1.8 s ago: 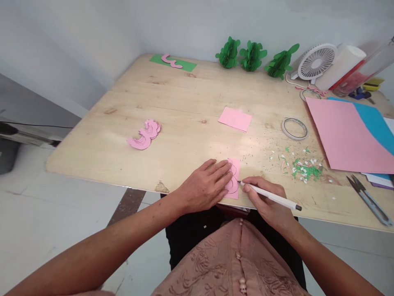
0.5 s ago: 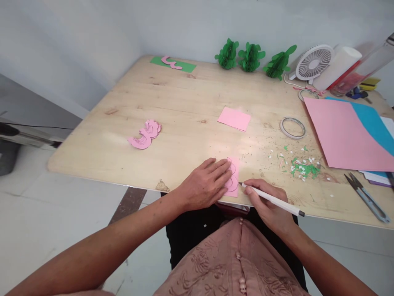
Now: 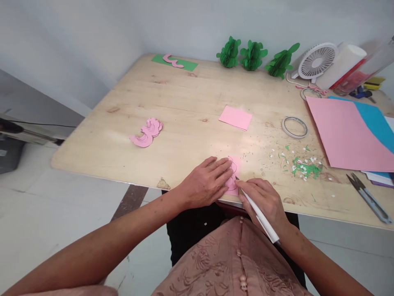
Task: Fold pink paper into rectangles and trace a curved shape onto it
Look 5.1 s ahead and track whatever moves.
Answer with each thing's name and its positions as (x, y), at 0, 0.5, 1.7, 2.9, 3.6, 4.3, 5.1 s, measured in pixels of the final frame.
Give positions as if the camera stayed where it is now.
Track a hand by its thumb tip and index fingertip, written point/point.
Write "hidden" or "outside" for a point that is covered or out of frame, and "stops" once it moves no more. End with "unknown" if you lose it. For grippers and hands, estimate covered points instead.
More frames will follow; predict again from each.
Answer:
white marker pen: (258, 213) (256, 215) (258, 212) (265, 214) (270, 212) (271, 210) (270, 208)
right hand: (243, 194)/(234, 185) (242, 196)/(232, 187) (236, 199)/(231, 198) (242, 200)/(238, 199) (247, 197)/(243, 198) (249, 195)/(245, 196) (249, 193)/(246, 194)

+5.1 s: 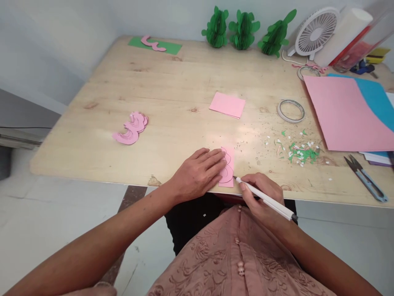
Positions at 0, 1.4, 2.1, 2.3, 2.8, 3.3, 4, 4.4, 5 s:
white marker pen: (266, 198) (267, 194) (263, 187) (263, 187) (265, 190) (268, 191) (270, 194) (250, 206) (248, 206)
right hand: (244, 184)/(241, 185) (246, 181)/(243, 182) (242, 176)/(238, 178) (242, 177)/(239, 178) (244, 178)/(241, 180) (246, 178)/(243, 181) (247, 178)/(242, 176) (236, 187)/(227, 176) (237, 187)/(227, 177)

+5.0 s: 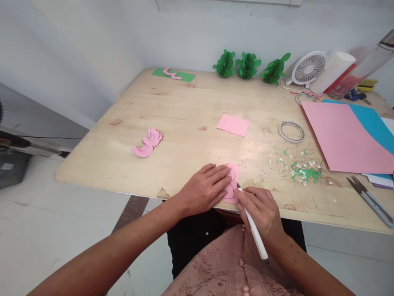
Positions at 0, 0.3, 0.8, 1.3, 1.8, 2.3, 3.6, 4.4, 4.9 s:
left hand: (226, 192)/(232, 181) (226, 191)/(232, 182) (226, 191)/(231, 182) (225, 190)/(227, 184) (224, 192)/(229, 179) (223, 191)/(229, 171) stops

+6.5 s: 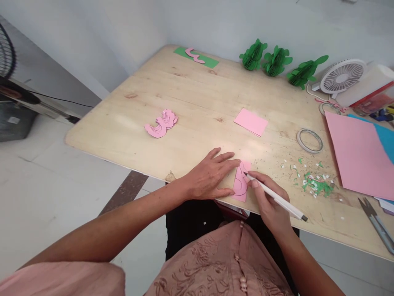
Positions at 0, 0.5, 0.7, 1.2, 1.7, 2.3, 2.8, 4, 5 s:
white marker pen: (276, 197) (267, 183) (265, 182) (264, 184) (266, 188) (267, 193) (269, 194) (269, 186) (271, 187)
right hand: (254, 183)/(248, 175) (248, 173)/(245, 170) (247, 173)/(245, 170) (247, 174)/(244, 172) (248, 177)/(246, 174) (249, 180)/(247, 177) (250, 182)/(248, 179) (247, 178)/(243, 178) (250, 179)/(246, 180)

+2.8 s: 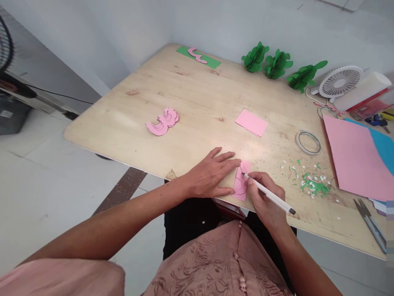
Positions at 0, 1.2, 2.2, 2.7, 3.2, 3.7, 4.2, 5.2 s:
white marker pen: (269, 193) (269, 185) (271, 186) (273, 186) (273, 185) (270, 183) (270, 188) (279, 193)
right hand: (250, 181)/(248, 178) (247, 177)/(244, 177) (250, 178)/(247, 179) (252, 177)/(249, 177) (252, 176)/(249, 176) (250, 172)/(248, 172) (250, 178)/(246, 178) (255, 182)/(251, 181)

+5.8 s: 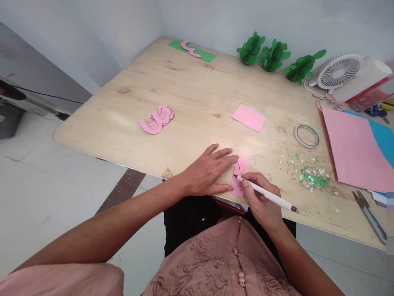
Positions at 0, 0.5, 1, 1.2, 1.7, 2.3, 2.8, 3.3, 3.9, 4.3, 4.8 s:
white marker pen: (265, 192) (263, 194) (268, 195) (269, 195) (267, 195) (264, 193) (264, 194) (267, 196) (268, 198) stops
left hand: (231, 187)/(240, 162) (231, 187)/(240, 162) (231, 187)/(237, 171) (231, 188)/(237, 171) (231, 188)/(232, 176) stops

